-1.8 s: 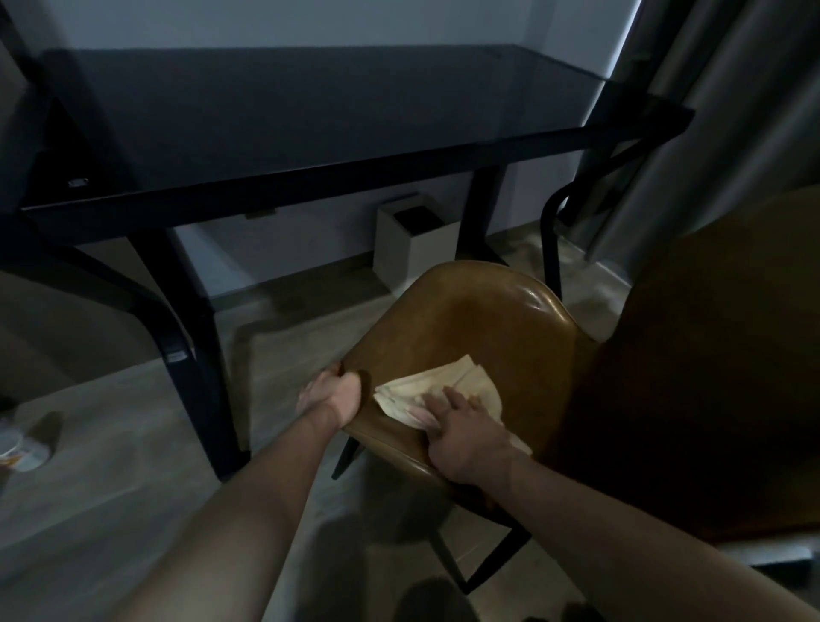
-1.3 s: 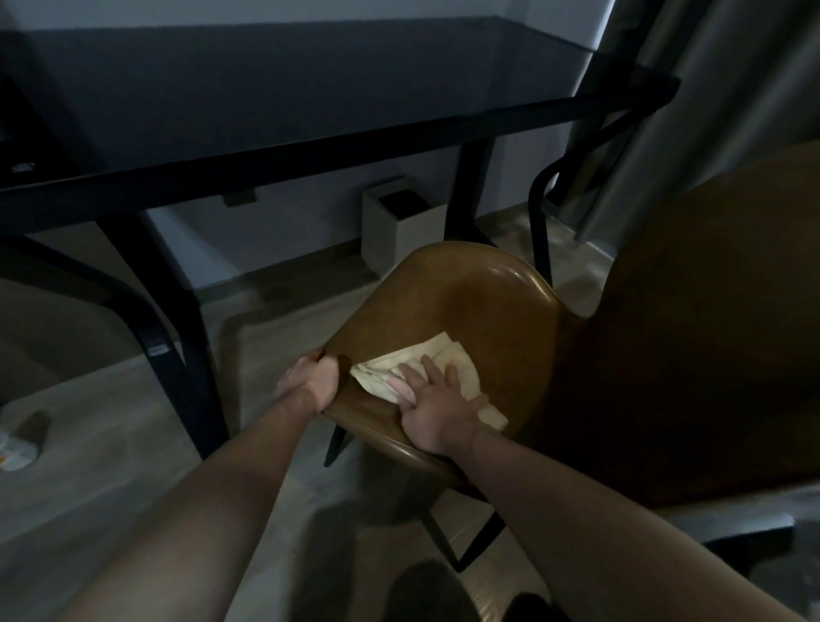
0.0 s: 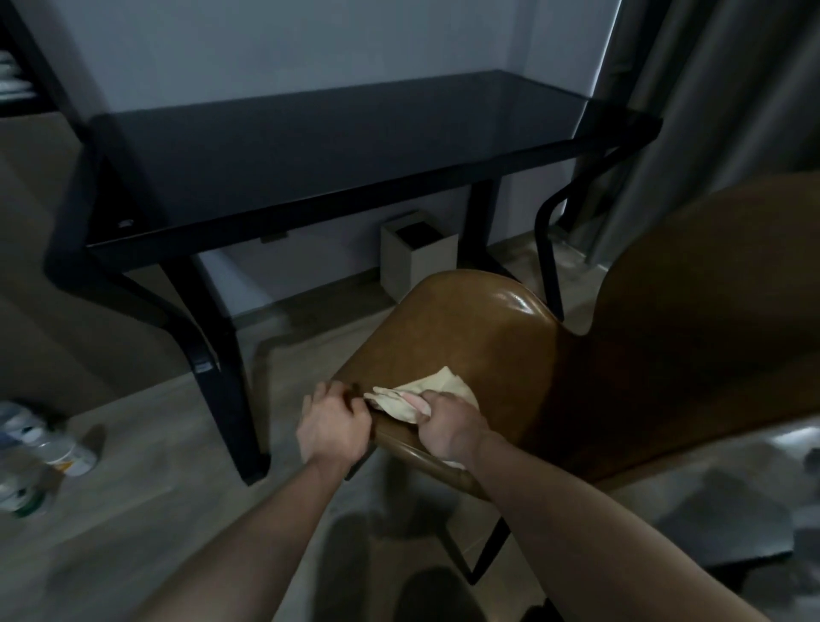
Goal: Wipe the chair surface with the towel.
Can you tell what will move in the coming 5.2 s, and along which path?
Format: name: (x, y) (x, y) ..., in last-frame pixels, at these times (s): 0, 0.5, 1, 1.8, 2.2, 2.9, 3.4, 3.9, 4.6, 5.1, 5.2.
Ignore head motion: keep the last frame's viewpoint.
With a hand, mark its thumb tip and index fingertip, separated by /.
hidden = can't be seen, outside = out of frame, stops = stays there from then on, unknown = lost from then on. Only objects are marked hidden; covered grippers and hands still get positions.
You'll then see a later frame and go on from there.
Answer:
pale yellow towel: (425, 395) (444, 456) outside outside (675, 351) outside (726, 281) (716, 253) (698, 246) (721, 264) (730, 274)
brown leather chair: (564, 378) (582, 412) (582, 412) (582, 439) (481, 437) (455, 429) (472, 414) (476, 398) (486, 396) stops
left hand: (354, 397)/(350, 391) (333, 443)/(337, 400) (540, 448)/(533, 375) (690, 442)/(683, 404) (472, 435)/(487, 406) (451, 414)/(494, 407) (532, 304)/(548, 422) (502, 284)/(494, 398) (498, 294)/(472, 401) (498, 291)/(499, 398) (499, 291)/(516, 399)
right hand: (418, 408)/(418, 392) (440, 438)/(439, 422) outside outside (726, 469)/(718, 353) outside/(719, 257) (796, 253)/(715, 244) (773, 212)/(731, 230) (766, 202)/(728, 217) (753, 221)/(729, 213) (744, 245)/(720, 229)

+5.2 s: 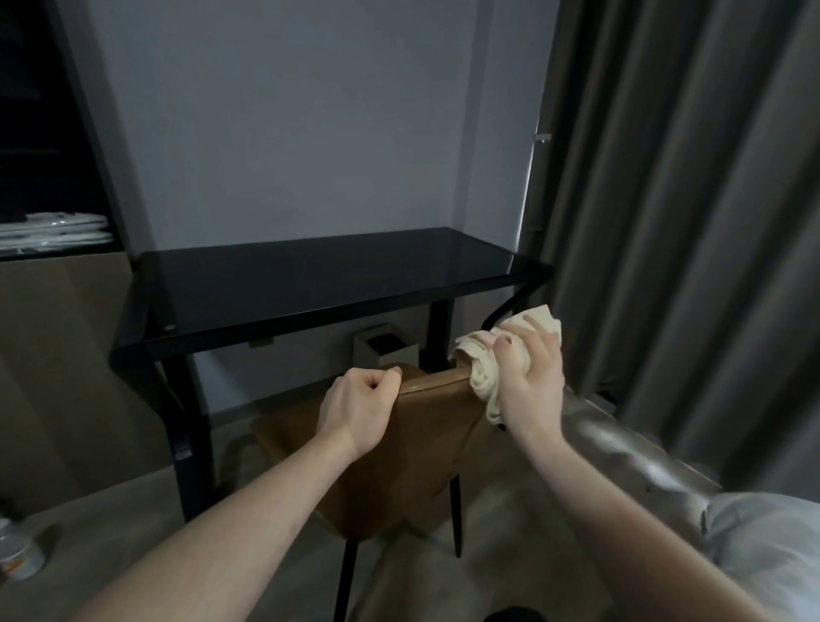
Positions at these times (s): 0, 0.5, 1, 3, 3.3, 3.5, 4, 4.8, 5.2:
pale yellow towel: (497, 353) (491, 359) (515, 345) hidden hidden hidden (488, 413) hidden hidden
brown leather chair: (407, 449) (401, 452) (409, 444) (425, 431) (419, 432) (417, 422) (420, 441) (409, 438) (404, 438)
left hand: (395, 362)/(400, 416) (396, 363)/(382, 411) (399, 359)/(393, 408) (406, 359)/(393, 405) (404, 358)/(407, 406) (405, 362)/(410, 405) (403, 361)/(409, 408) stops
right hand: (497, 339)/(491, 333) (498, 358)/(523, 331) (536, 332)/(547, 317) unknown

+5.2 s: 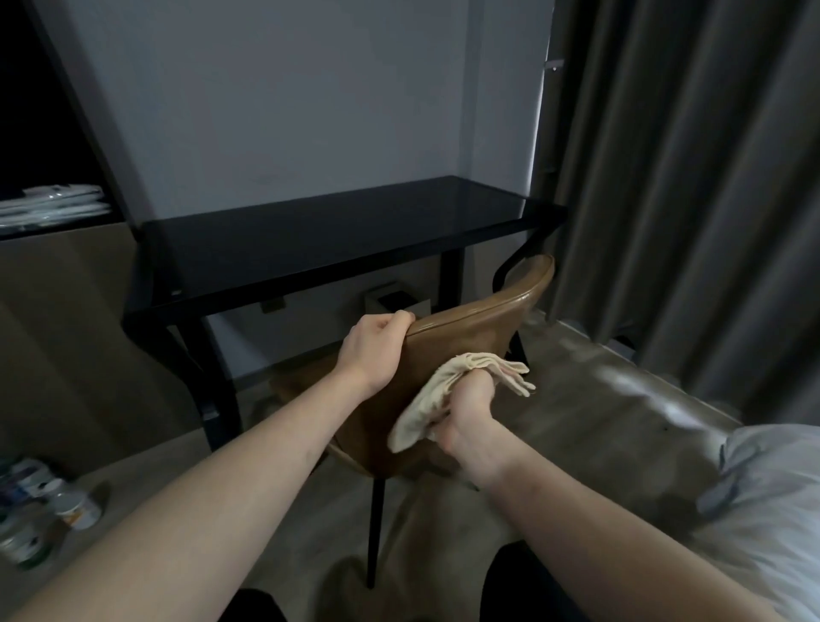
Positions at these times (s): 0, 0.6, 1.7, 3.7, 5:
pale yellow towel: hidden (508, 363) (490, 394) (453, 431) (398, 479)
brown leather chair: (413, 382) (432, 368) (437, 368) stops

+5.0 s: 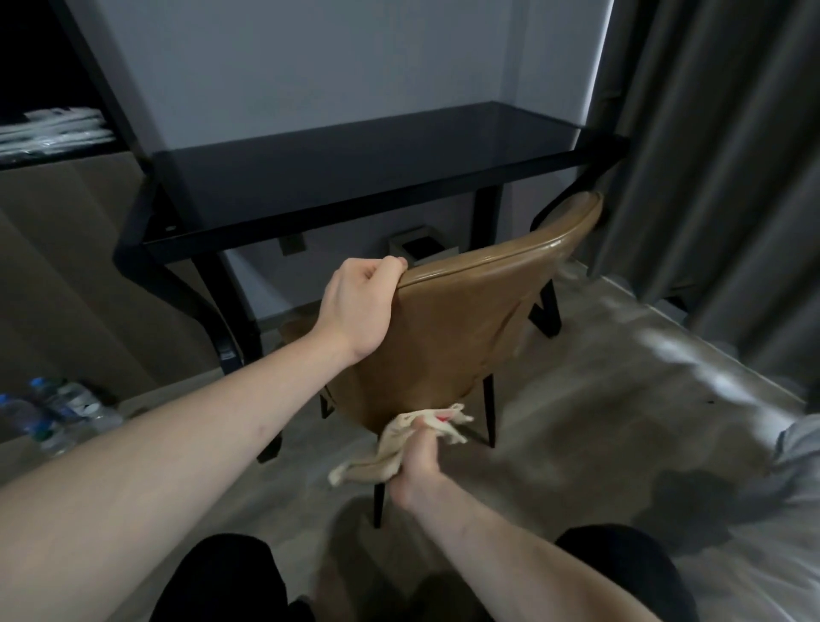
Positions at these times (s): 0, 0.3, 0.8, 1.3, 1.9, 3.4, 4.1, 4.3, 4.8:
pale yellow towel: (400, 439) (376, 446) (501, 374) (505, 360) (561, 289) (551, 293) (559, 276) (554, 283) (521, 315)
brown leather chair: (436, 336) (435, 332) (442, 327) (440, 336) (450, 325) (447, 332) (442, 330) stops
right hand: (445, 409)/(411, 409) (404, 431)/(396, 435) (528, 351)/(499, 353) (523, 341)/(500, 339) (572, 281)/(569, 284) (579, 271)/(555, 263) (551, 285)/(580, 267) (558, 273)/(576, 266) (513, 308)/(524, 297)

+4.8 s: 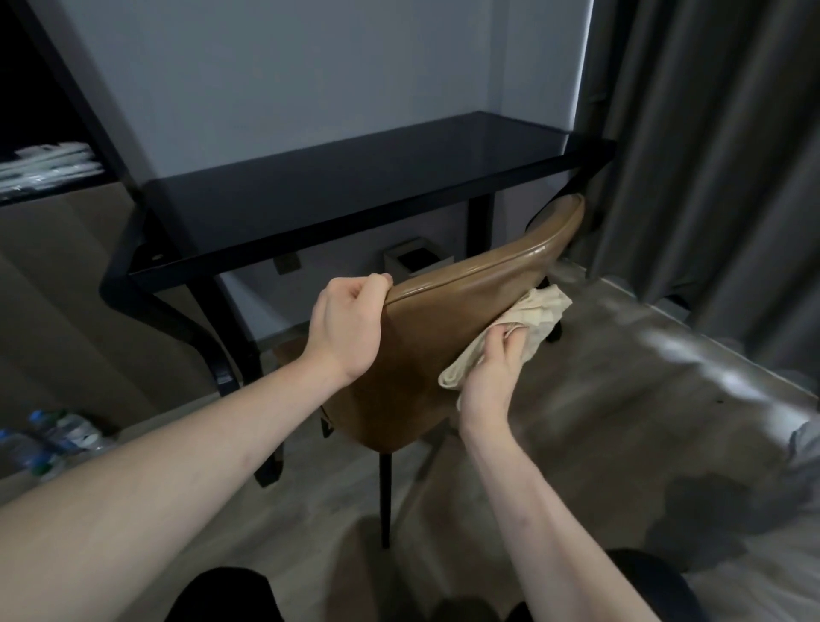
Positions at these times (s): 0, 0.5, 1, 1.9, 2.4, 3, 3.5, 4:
pale yellow towel: (510, 328) (462, 345) (475, 385) (460, 370) (413, 445) (405, 416) (411, 414) (409, 386)
brown leather chair: (425, 346) (405, 354) (431, 346) (419, 342) (433, 347) (412, 354) (405, 338) (383, 252)
left hand: (381, 269)/(372, 325) (386, 268)/(389, 325) (386, 264)/(382, 323) (387, 264)/(385, 318) (385, 268)/(374, 320) (385, 265)/(379, 325) (392, 269)/(379, 328) (396, 280)/(420, 298)
right hand: (501, 322)/(513, 309) (426, 362)/(467, 330) (485, 371)/(496, 363) (430, 369)/(472, 359) (437, 419)/(441, 416) (425, 389)/(448, 376) (432, 390)/(450, 363) (436, 357)/(446, 331)

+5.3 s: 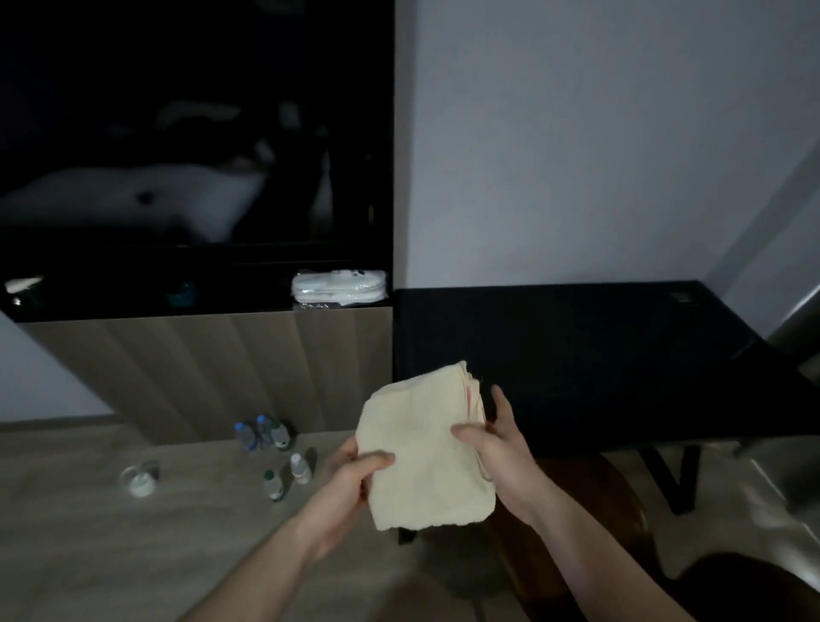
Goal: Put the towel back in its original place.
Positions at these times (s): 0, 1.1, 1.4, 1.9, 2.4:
pale yellow towel: (425, 449) (281, 310) (253, 302) (253, 306) (254, 297)
left hand: (398, 465)/(393, 441) (259, 319)/(259, 307) (234, 309)/(232, 296) (232, 305)/(228, 299) (236, 313)/(248, 289)
right hand: (450, 433)/(489, 381) (292, 298)/(310, 283) (262, 293)/(285, 280) (268, 298)/(282, 287) (267, 305)/(267, 276)

